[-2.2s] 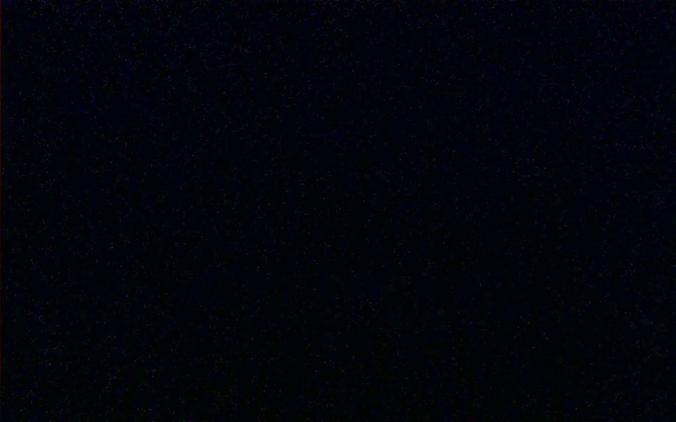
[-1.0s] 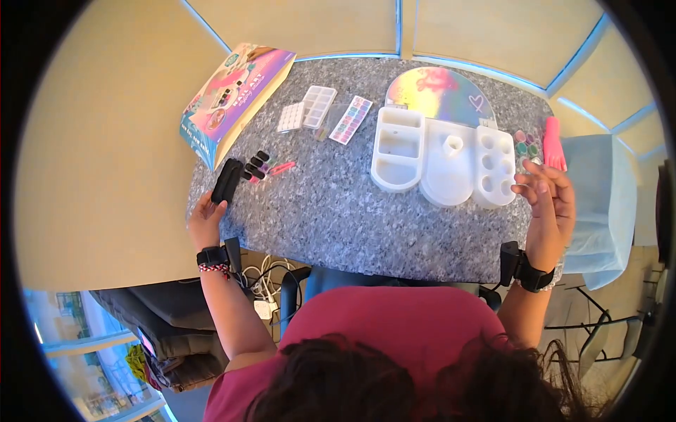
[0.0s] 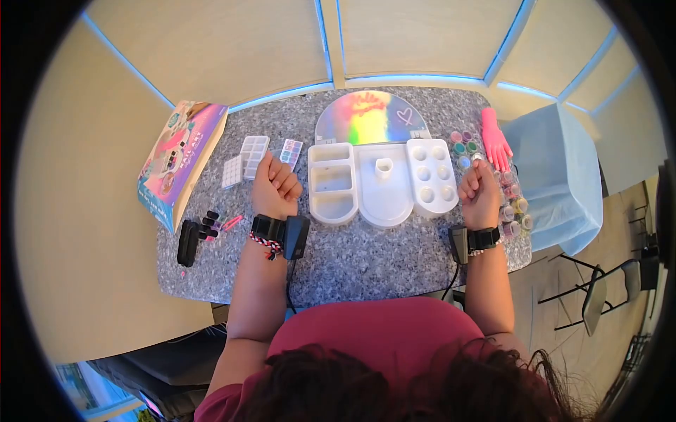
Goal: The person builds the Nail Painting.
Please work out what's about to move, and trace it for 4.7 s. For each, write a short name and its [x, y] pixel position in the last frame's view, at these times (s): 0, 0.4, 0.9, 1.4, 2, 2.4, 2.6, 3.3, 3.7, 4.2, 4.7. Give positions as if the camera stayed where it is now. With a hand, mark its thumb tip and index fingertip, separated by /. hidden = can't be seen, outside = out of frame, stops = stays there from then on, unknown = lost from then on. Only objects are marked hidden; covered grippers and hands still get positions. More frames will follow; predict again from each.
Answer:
holographic lid of white nail station: [371, 118] [371, 118] [371, 118] [371, 118] [371, 118] [371, 118] [357, 131] [361, 138] [357, 144] [295, 162] [258, 152]
left hand: [266, 147]/[269, 174] [270, 155]/[270, 182] [274, 155]/[275, 183] [276, 156]/[277, 183] [277, 146]/[288, 153] [299, 132]/[307, 131] [308, 139]/[309, 132] [313, 149]/[314, 146] [310, 155]/[311, 151] [271, 171]/[271, 169] [240, 166]/[240, 166]
right hand: [485, 159]/[476, 163] [475, 159]/[470, 175] [472, 160]/[464, 176] [470, 160]/[459, 176] [460, 140]/[448, 144] [423, 122]/[414, 124] [421, 121]/[414, 124] [423, 138]/[420, 133] [418, 145]/[417, 141] [359, 157]/[360, 152] [328, 147]/[325, 139]

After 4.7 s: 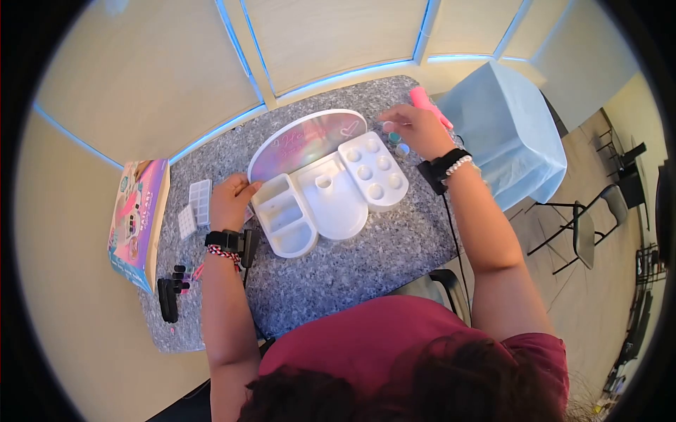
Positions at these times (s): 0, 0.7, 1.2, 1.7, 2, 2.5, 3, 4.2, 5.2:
blue-green glitter pot: [394, 137] [394, 137] [394, 137] [394, 137] [394, 137] [400, 133] [404, 129] [369, 157] [373, 160]
dark teal glitter pot: [450, 123] [450, 123] [450, 123] [450, 123] [450, 123] [450, 123] [450, 123] [450, 123] [386, 149]
left hand: [257, 181]/[256, 182] [259, 187]/[260, 186] [261, 192]/[262, 191] stops
right hand: [389, 127]/[382, 118] [390, 122]/[389, 119] [351, 143]/[351, 135] [365, 134]/[366, 127] [402, 117]/[404, 109] [368, 133]/[366, 125] [405, 133]/[407, 123] [377, 151]/[372, 142] [386, 153]/[384, 143]

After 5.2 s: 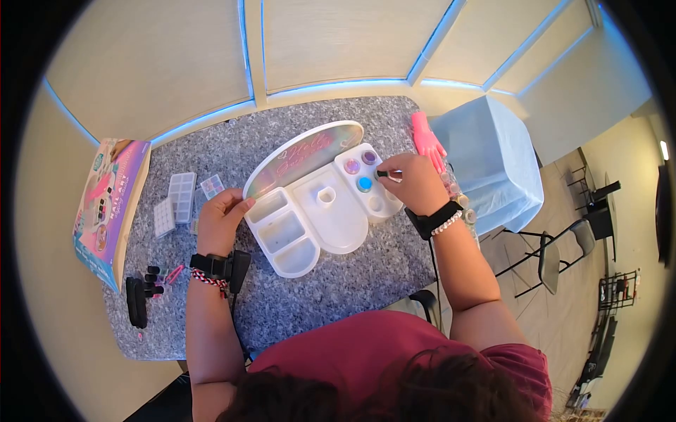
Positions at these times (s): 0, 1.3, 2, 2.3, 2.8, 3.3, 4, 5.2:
holographic lid of white nail station: [302, 154] [306, 149] [307, 146] [308, 146] [320, 139] stops
white glitter pot: [413, 163] [413, 163] [400, 184] [399, 186] hidden hidden hidden hidden
coral nail polish bottle: [152, 294] [152, 294] [152, 294] [152, 294] [158, 284] [165, 274] [192, 244] [263, 205]
left hand: [250, 199]/[251, 198] [252, 191]/[254, 191] [255, 188]/[255, 188] [254, 188]/[256, 187] [163, 231]/[155, 215] [159, 270]/[152, 267] [175, 244]/[169, 235] [272, 205]/[263, 176]
right hand: [382, 178]/[380, 167] [393, 184]/[393, 177] [402, 186]/[399, 175] [398, 188]/[394, 177] [396, 212]/[394, 199] [388, 214]/[387, 197] [392, 198]/[393, 183] [368, 200]/[367, 192]

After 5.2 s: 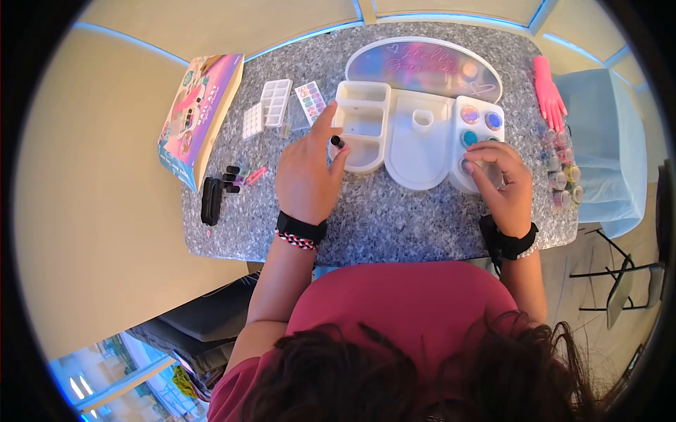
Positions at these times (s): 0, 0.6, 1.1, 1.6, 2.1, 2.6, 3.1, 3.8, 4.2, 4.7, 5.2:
pink nail polish bottle: [228, 186] [228, 186] [228, 186] [219, 185] [338, 146] [335, 146] [335, 140] stops
purple nail polish bottle: [233, 178] [233, 178] [233, 178] [233, 178] [233, 178] [233, 178] [233, 178] [233, 178] [226, 176] [218, 174] [353, 137]
left hand: [348, 146]/[336, 109] [294, 148]/[267, 122] [217, 188]/[214, 180] [213, 187]/[206, 183] [338, 154]/[333, 141] [348, 146]/[343, 127] [342, 146]/[342, 117] [349, 150]/[345, 130] [239, 159]/[220, 151] [215, 169]/[209, 170] [353, 140]/[351, 129]

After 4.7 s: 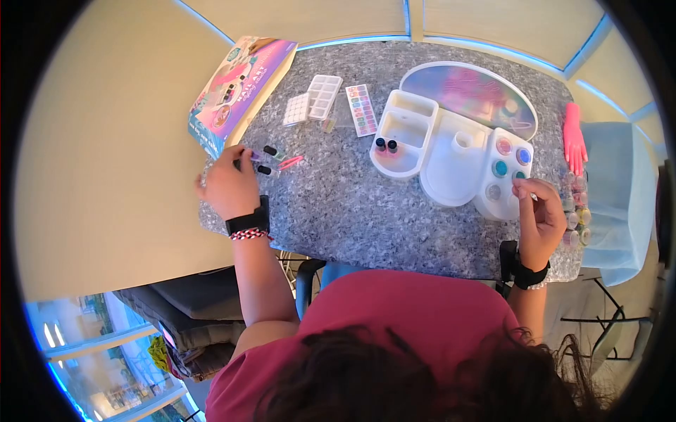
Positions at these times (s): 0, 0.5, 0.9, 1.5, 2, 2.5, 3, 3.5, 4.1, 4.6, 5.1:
purple nail polish bottle: [251, 155] [403, 147] [402, 148] [409, 156] stops
green nail polish bottle: [275, 153] [275, 153] [275, 153] [272, 151] [410, 168] [411, 156] [379, 142] stops
clear nail polish bottle: [268, 171] [268, 171] [268, 171] [268, 171] [268, 171] [268, 171] [268, 171] [269, 170] [366, 158] [409, 159] [409, 159]
left hand: [250, 149]/[243, 148] [407, 150]/[408, 139] [409, 150]/[407, 141] [272, 154]/[258, 143] [406, 167]/[415, 154] [410, 158]/[416, 147] [400, 156]/[394, 124] [260, 177]/[249, 169] [353, 164]/[346, 152] [369, 159]/[353, 145] [295, 166]/[290, 159]
right hand: [519, 190]/[519, 180] [502, 192]/[502, 182] [500, 195]/[499, 185] [500, 195]/[498, 186] [501, 194]/[499, 184] [502, 195]/[499, 185] [501, 195]/[500, 186] [498, 196]/[496, 184] stops

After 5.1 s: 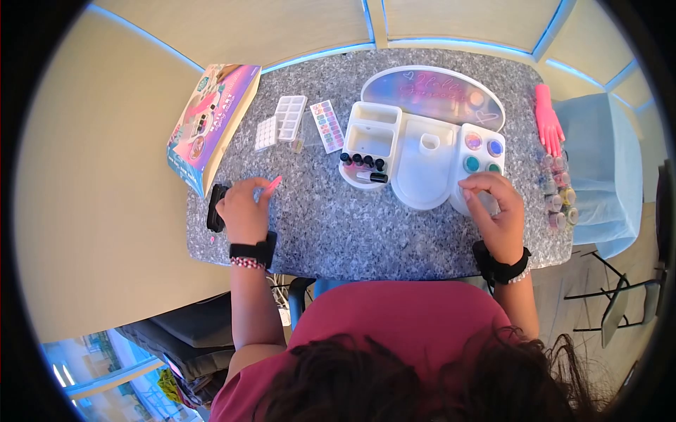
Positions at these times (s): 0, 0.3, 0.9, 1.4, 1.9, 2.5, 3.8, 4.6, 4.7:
clear nail polish bottle: [373, 176] [373, 176] [378, 166] [355, 172] [368, 185] stops
pink tweezers: [272, 186] [391, 202] [413, 184] [376, 175] [384, 186] [384, 186] [384, 186] hidden hidden
clear jar with gray-green nail foil: [571, 215] [571, 215] [571, 215] [571, 215] [571, 215] [571, 215] [465, 203] [457, 187] [457, 186]
clear jar with yellow nail foil: [568, 196] [568, 196] [568, 196] [568, 196] [568, 196] [568, 196] [573, 196] [485, 200] [486, 196]
left hand: [270, 190]/[265, 185] [375, 207]/[373, 196] [378, 185]/[383, 180] [345, 172]/[350, 163] [347, 180]/[330, 134] [343, 194]/[337, 154] [485, 213]/[491, 183] [470, 196]/[474, 166] [470, 194]/[473, 164]
right hand: [469, 192]/[466, 183] [409, 213]/[406, 196] [426, 188]/[434, 181] [391, 183]/[401, 178] [395, 184]/[398, 170] [521, 196]/[531, 182] [569, 188]/[578, 182] [499, 218]/[502, 192] [498, 214]/[500, 192]

